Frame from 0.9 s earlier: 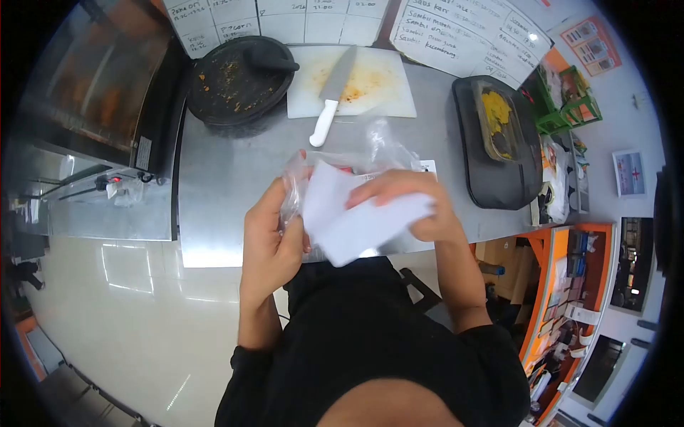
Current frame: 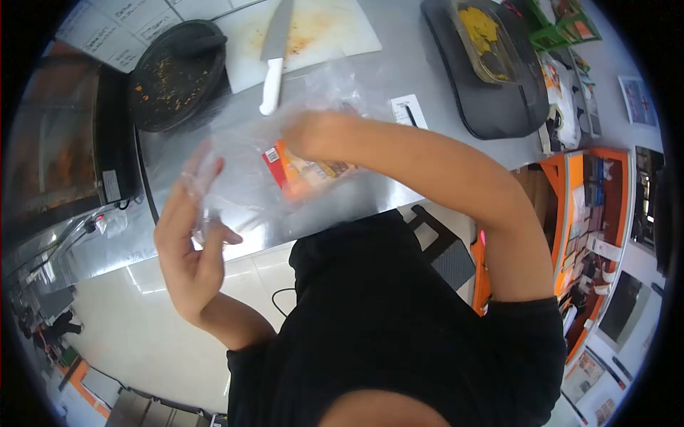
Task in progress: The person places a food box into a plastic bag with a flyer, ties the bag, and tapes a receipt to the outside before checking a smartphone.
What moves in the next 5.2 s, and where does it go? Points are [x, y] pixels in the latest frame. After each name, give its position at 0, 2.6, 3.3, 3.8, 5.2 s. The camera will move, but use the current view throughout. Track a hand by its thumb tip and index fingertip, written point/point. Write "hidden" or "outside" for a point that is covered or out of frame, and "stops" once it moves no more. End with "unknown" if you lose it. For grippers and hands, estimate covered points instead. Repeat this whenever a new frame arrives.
clear plastic carrier bag: [262, 171] hidden [349, 170] [295, 173] [316, 150]
small clear plastic packet: hidden hidden [479, 186] [250, 201] hidden

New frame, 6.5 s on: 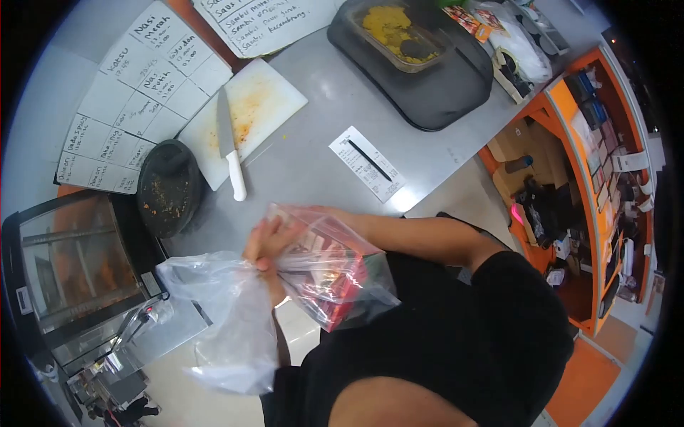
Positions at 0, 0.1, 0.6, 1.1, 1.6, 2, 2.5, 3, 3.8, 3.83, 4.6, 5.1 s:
red and orange food box: [329, 272] [299, 238] [301, 278] [289, 275] [301, 257] [305, 258] [320, 192] [350, 176] [268, 241] [263, 244] [287, 245] [312, 229]
clear plastic carrier bag: [280, 288] [267, 295] [252, 329] [246, 320] [314, 266] [314, 271] [323, 220] [363, 183] [263, 237] [259, 241] [279, 237] [305, 222]
left hand: [252, 264]/[260, 223] [219, 267]/[230, 223] [195, 278]/[219, 235] [222, 282]/[226, 242] [291, 257]/[280, 244] [296, 261]/[286, 250] [296, 215]/[282, 202] [350, 168]/[334, 156] [263, 253]/[249, 256] [260, 257]/[248, 260] [276, 249]/[266, 252] [309, 220]/[296, 222]
right hand: [311, 212]/[285, 219] [306, 221]/[274, 212] [291, 245]/[265, 212] [294, 221]/[269, 224] [292, 213]/[295, 208] [295, 224]/[291, 232] [376, 200]/[370, 182] [593, 147]/[593, 147] [588, 152]/[586, 154] [588, 152]/[586, 155] [581, 143]/[579, 142] [581, 145]/[583, 148]

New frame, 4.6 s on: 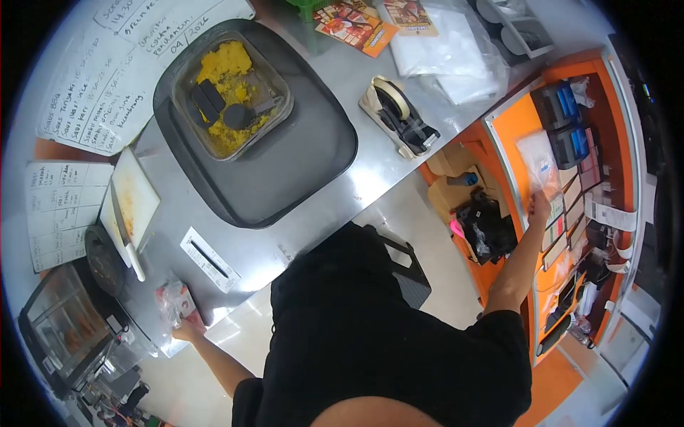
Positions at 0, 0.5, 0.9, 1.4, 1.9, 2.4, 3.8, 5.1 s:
clear plastic carrier bag: [174, 302] [174, 309] [183, 297] [173, 315] [172, 317] [166, 326] [177, 327] [176, 330]
thin translucent cable tie: hidden hidden [534, 192] [388, 255] [170, 314] [172, 319] [173, 321] [172, 325]
left hand: [173, 311]/[169, 311] [178, 305]/[172, 304] [181, 276]/[173, 274] [171, 288]/[164, 283] [168, 321]/[170, 313] [173, 322]/[173, 321] stops
right hand: [538, 186]/[535, 185] [538, 187]/[542, 190] [536, 196]/[534, 199] [510, 214]/[511, 209] [174, 326]/[163, 299] [169, 322]/[170, 319] stops

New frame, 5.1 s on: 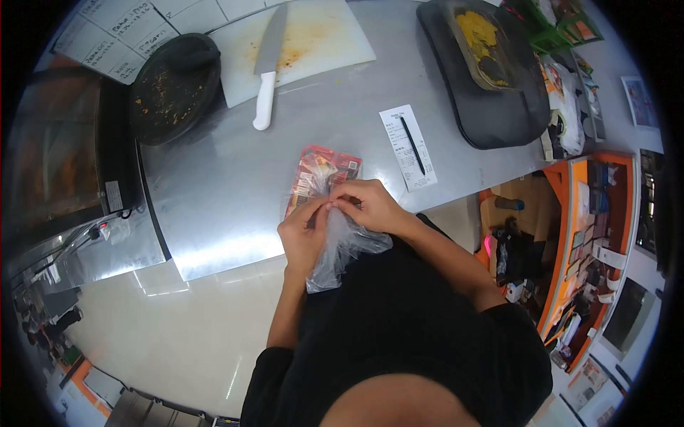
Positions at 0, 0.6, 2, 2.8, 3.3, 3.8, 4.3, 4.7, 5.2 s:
red and orange food box: [325, 181] [325, 181] [328, 184] [323, 183] [335, 188] [346, 137] [341, 127] [401, 139] [388, 131]
clear plastic carrier bag: [331, 213] [330, 211] [345, 173] [338, 166] [344, 165] [337, 108] [320, 104] [365, 134] [397, 107]
white printed receipt: [408, 147] [408, 147] [296, 68] [319, 28] [297, 183] [308, 147] [302, 148] [398, 180] [309, 207]
left hand: [327, 204]/[326, 196] [325, 213]/[326, 198] [354, 198]/[345, 166] [330, 211]/[293, 168] [286, 187]/[282, 169] [304, 140]/[300, 122] [306, 130]/[300, 110] [390, 199]/[389, 176] [301, 216]/[299, 214]
right hand: [337, 201]/[336, 196] [414, 130]/[418, 124] [319, 64]/[351, 43] [308, 21]/[313, 13] [330, 220]/[329, 197] [380, 139]/[391, 110] [387, 124]/[381, 103] [416, 122]/[419, 97] [414, 95]/[409, 97]

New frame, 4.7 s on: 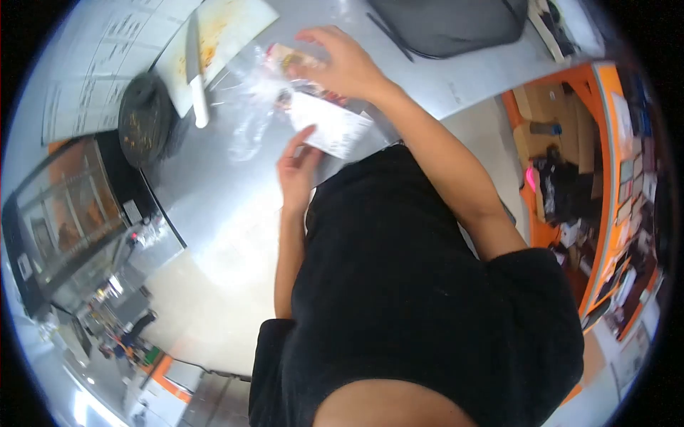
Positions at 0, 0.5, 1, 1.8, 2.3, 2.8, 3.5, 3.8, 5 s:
red and orange food box: [308, 83] [311, 77] [317, 86] [320, 90] [332, 89] [339, 82] stops
clear plastic carrier bag: [278, 94] [313, 50] [331, 59] [346, 71] [344, 53] [326, 59] [327, 73] stops
white printed receipt: [329, 126] [253, 181] [253, 148] [273, 106] [297, 97] [309, 98] [314, 106] [317, 109] hidden
left hand: [315, 150]/[308, 126] [246, 189]/[246, 187] [244, 144]/[231, 124] [267, 105]/[255, 81] [295, 92]/[290, 70] [299, 83]/[298, 67] [312, 94]/[306, 85] [312, 94]/[305, 81] [313, 98]/[303, 87]
right hand: [302, 62]/[296, 35] [301, 34]/[300, 37] [315, 54]/[303, 39] [335, 62]/[337, 49] [332, 54]/[336, 40] [331, 64]/[348, 37] [345, 140]/[338, 135] [567, 48]/[568, 49] [566, 52]/[562, 50]

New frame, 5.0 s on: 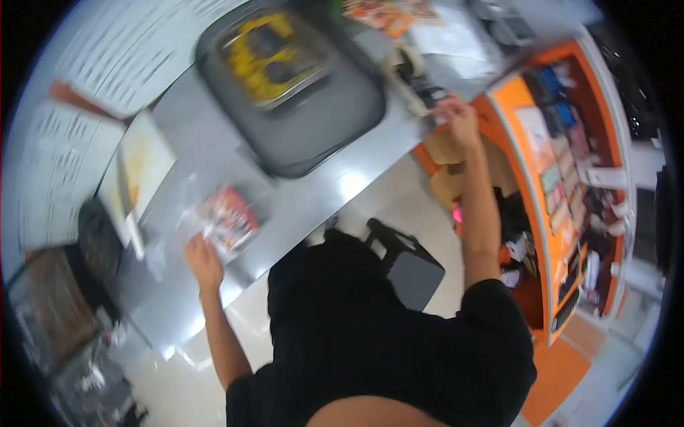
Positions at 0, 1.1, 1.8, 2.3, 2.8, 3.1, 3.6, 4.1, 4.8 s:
red and orange food box: [224, 221] [224, 221] [224, 221] [224, 221] [225, 218] [215, 225] [206, 236] [204, 237] [222, 224]
clear plastic carrier bag: [214, 222] [214, 222] [214, 222] [214, 222] [226, 221] [231, 226] [218, 237] [214, 237] [232, 224]
white printed receipt: hidden [199, 239] [193, 225] [194, 222] [194, 218] [193, 229] [193, 236] [198, 237] [204, 233]
left hand: [207, 239]/[201, 228] [207, 244]/[201, 228] [215, 245]/[207, 229] [217, 229]/[208, 228] [217, 234]/[200, 212] [220, 242]/[206, 216] [223, 240]/[200, 224] [222, 242]/[207, 226] [195, 242]/[185, 232]
right hand: [441, 103]/[437, 102] [213, 250]/[212, 241] [362, 121]/[380, 118] [431, 80]/[430, 83] [441, 106]/[438, 105] [446, 97]/[444, 96] [172, 237]/[175, 229] [184, 229]/[190, 216] [241, 196]/[246, 180]

